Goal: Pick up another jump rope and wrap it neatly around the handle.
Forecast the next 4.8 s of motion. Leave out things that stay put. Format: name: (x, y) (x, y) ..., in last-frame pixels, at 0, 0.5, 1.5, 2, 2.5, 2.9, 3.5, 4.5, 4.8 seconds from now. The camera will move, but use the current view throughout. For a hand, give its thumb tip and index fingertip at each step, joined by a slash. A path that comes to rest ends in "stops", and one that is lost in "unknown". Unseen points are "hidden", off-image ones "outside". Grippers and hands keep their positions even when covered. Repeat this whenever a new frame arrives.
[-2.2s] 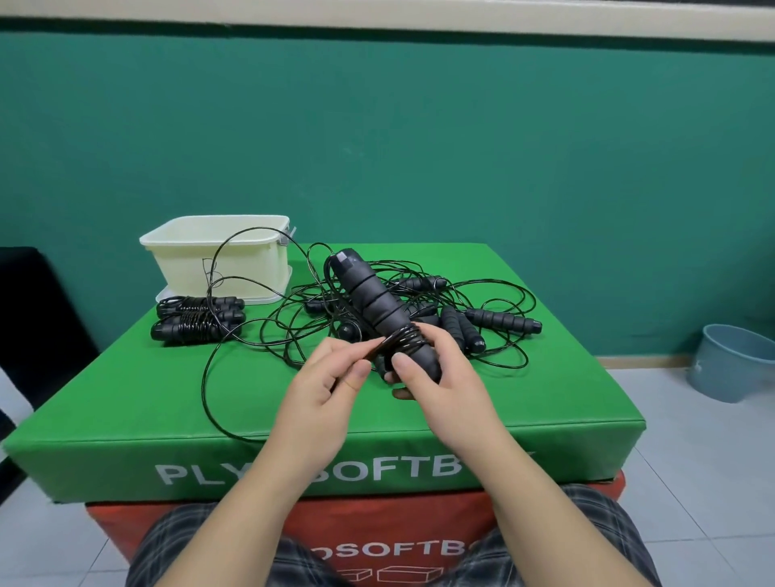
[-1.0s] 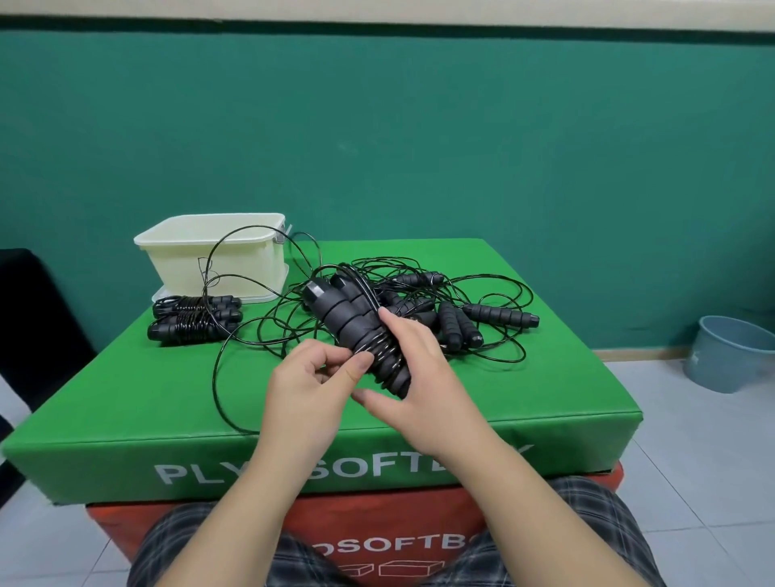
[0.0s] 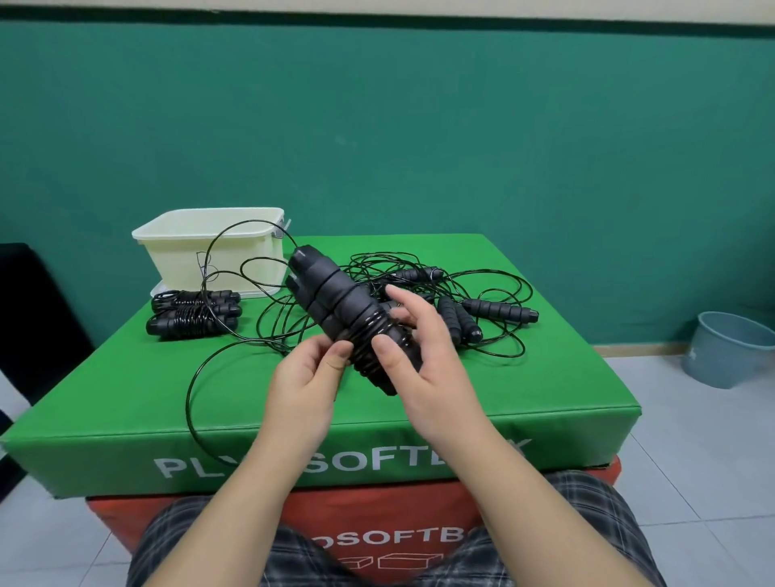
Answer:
black jump rope with foam handles: (352, 317) (357, 327) (355, 315) (371, 318) (362, 317) (351, 319) (337, 319) (345, 327) (345, 327)
left hand: (353, 338)/(351, 350) (363, 348)/(358, 368) (339, 335)/(352, 354) (365, 351)/(371, 359) (362, 351)/(357, 337) (335, 338)/(350, 329) (334, 339)/(327, 363) (327, 346)/(344, 355) (326, 342)/(348, 355)
right hand: (375, 339)/(374, 290) (352, 393)/(375, 308) (377, 332)/(367, 291) (379, 373)/(402, 282) (374, 385)/(380, 307) (363, 366)/(370, 298) (352, 367)/(364, 293) (361, 369)/(371, 316) (367, 361)/(364, 329)

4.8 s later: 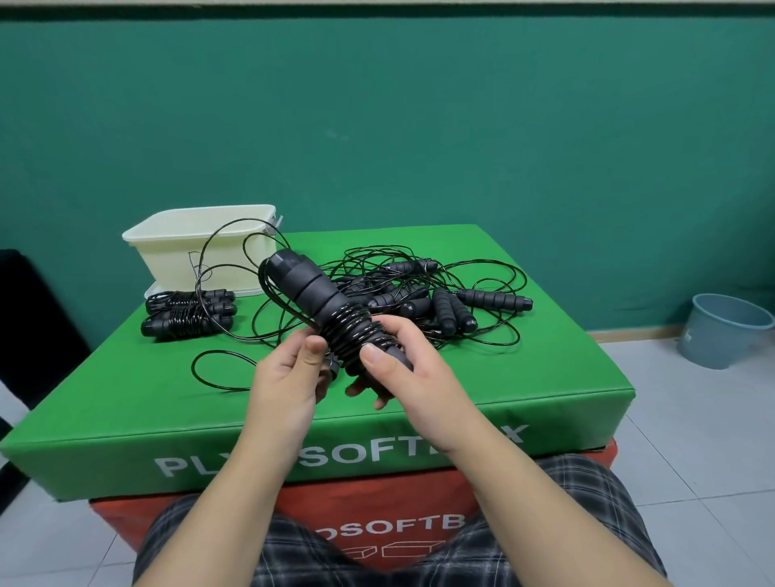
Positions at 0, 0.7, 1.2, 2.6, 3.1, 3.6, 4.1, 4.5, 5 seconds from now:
black jump rope with foam handles: (337, 321) (338, 332) (345, 337) (356, 332) (354, 326) (377, 316) (351, 333) (347, 320) (374, 310)
left hand: (317, 336)/(341, 348) (333, 331)/(325, 357) (345, 331)/(331, 361) (326, 331)/(332, 370) (344, 336)/(340, 361) (333, 337)/(338, 338) (318, 334)/(331, 357) (342, 329)/(333, 358) (331, 335)/(346, 339)
right hand: (359, 353)/(356, 322) (379, 331)/(360, 338) (336, 400)/(365, 303) (388, 318)/(376, 309) (345, 383)/(371, 301) (363, 349)/(380, 308) (371, 345)/(366, 303) (334, 381)/(367, 283) (367, 348)/(385, 296)

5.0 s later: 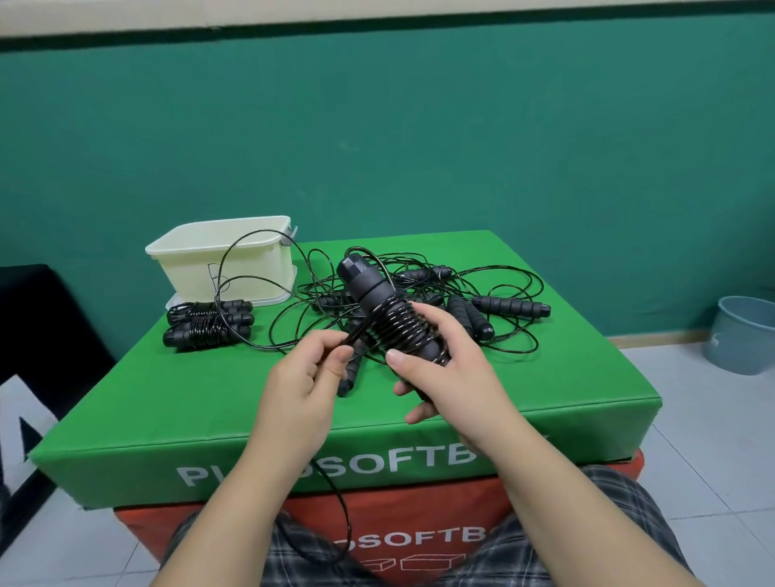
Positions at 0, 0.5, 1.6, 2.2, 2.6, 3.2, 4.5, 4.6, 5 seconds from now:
black jump rope with foam handles: (392, 320) (393, 327) (374, 365) (405, 351) (395, 359) (369, 355) (370, 366) (372, 371) (386, 370)
left hand: (350, 345)/(365, 349) (349, 365)/(364, 371) (350, 345)/(342, 387) (362, 360)/(376, 346) (363, 344)/(361, 350) (353, 343)/(345, 383) (343, 350)/(337, 361) (350, 352)/(339, 366) (346, 368)/(352, 366)
right hand: (386, 358)/(402, 305) (386, 358)/(403, 291) (389, 360)/(374, 328) (393, 367)/(402, 324) (405, 352)/(386, 345) (353, 412)/(372, 312) (360, 379)/(360, 319) (355, 395)/(364, 316) (382, 369)/(386, 315)

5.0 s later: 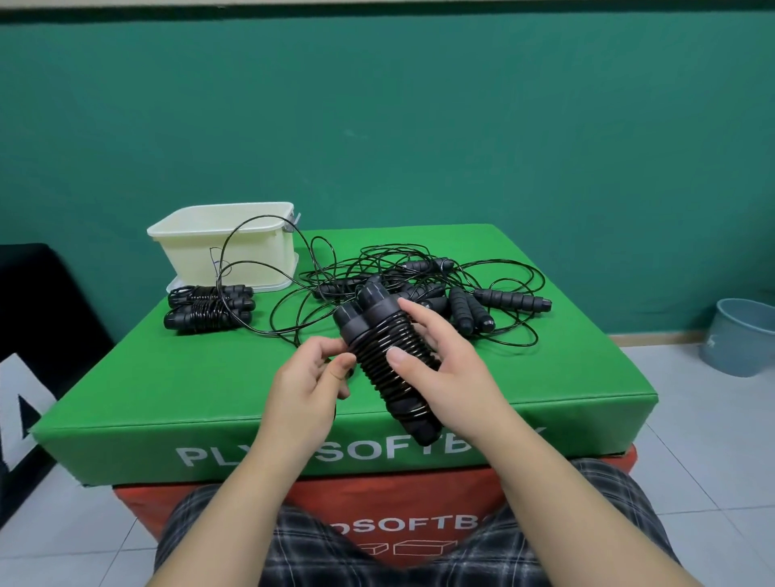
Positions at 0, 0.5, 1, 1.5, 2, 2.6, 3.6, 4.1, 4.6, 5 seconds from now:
black jump rope with foam handles: (389, 357) (396, 362) (394, 368) (390, 362) (396, 368) (397, 383) (384, 406) (389, 414) (379, 410) (402, 421)
left hand: (348, 354)/(354, 352) (359, 350)/(364, 359) (347, 354)/(352, 383) (347, 347)/(371, 355) (372, 338)/(379, 361) (353, 353)/(374, 354) (389, 382)/(378, 362) (398, 387)/(380, 366) (389, 373)/(351, 344) (414, 391)/(379, 354)
right hand: (385, 355)/(390, 302) (406, 348)/(394, 311) (400, 353)/(387, 321) (396, 348)/(385, 310) (362, 390)/(381, 328) (388, 372)/(374, 345) (381, 367)/(380, 352) (405, 353)/(408, 305) (423, 349)/(439, 306) (439, 348)/(467, 297)

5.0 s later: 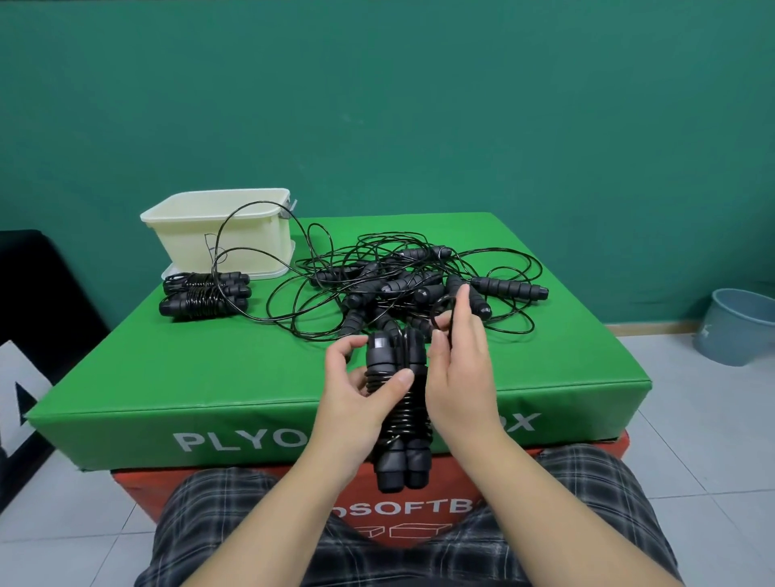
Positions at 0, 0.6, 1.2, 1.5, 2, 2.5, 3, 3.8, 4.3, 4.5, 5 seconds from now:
black jump rope with foam handles: (398, 405) (375, 396) (371, 392) (369, 392) (371, 395) (376, 400) (369, 386) (379, 376) (389, 369) (401, 358) (404, 352)
left hand: (410, 376)/(376, 339) (390, 360)/(346, 334) (387, 359)/(343, 338) (394, 368)/(361, 333) (398, 371)/(373, 322) (395, 351)/(379, 317) (363, 336)/(350, 312) (342, 337)/(345, 330) (352, 334)/(332, 367) (402, 359)/(375, 371) (370, 308)/(368, 373)
right hand: (435, 334)/(464, 282) (414, 346)/(409, 309) (407, 342)/(405, 320) (395, 347)/(392, 333) (400, 347)/(406, 333) (390, 348)/(392, 316) (401, 343)/(383, 334) (377, 367)/(385, 312) (380, 361)/(382, 311) (392, 353)/(391, 302) (399, 355)/(409, 302)

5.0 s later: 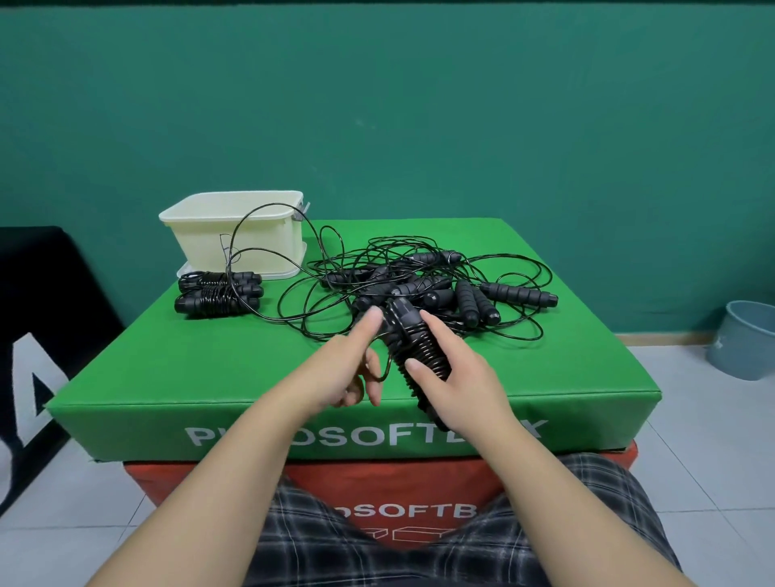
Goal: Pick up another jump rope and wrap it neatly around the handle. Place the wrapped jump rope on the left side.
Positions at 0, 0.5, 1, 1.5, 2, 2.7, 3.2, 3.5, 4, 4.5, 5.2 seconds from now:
black jump rope with foam handles: (415, 353) (396, 352) (380, 365) (253, 342) (208, 318) stops
black jump rope with foam handles: (303, 276) (303, 276) (303, 276) (303, 276) (303, 276) (295, 271) (301, 248) (289, 226) (278, 182) (293, 169) (351, 179)
left hand: (381, 310)/(378, 374) (390, 344)/(378, 390) (337, 352)/(343, 355) (235, 342)/(242, 350) (194, 315)/(186, 320) (283, 306)/(264, 320) (276, 269)/(255, 243) (241, 211)/(252, 205) (244, 144)/(265, 145) (213, 124)/(238, 125) (388, 255)/(373, 230)
right hand: (408, 357)/(419, 305) (387, 362)/(399, 309) (369, 349)/(390, 337) (357, 335)/(354, 334) (394, 316)/(384, 310) (392, 303)/(389, 307) (393, 309)/(393, 308) (391, 305)/(386, 294) (357, 269)/(374, 229) (364, 232)/(380, 254) (386, 160)/(379, 207)

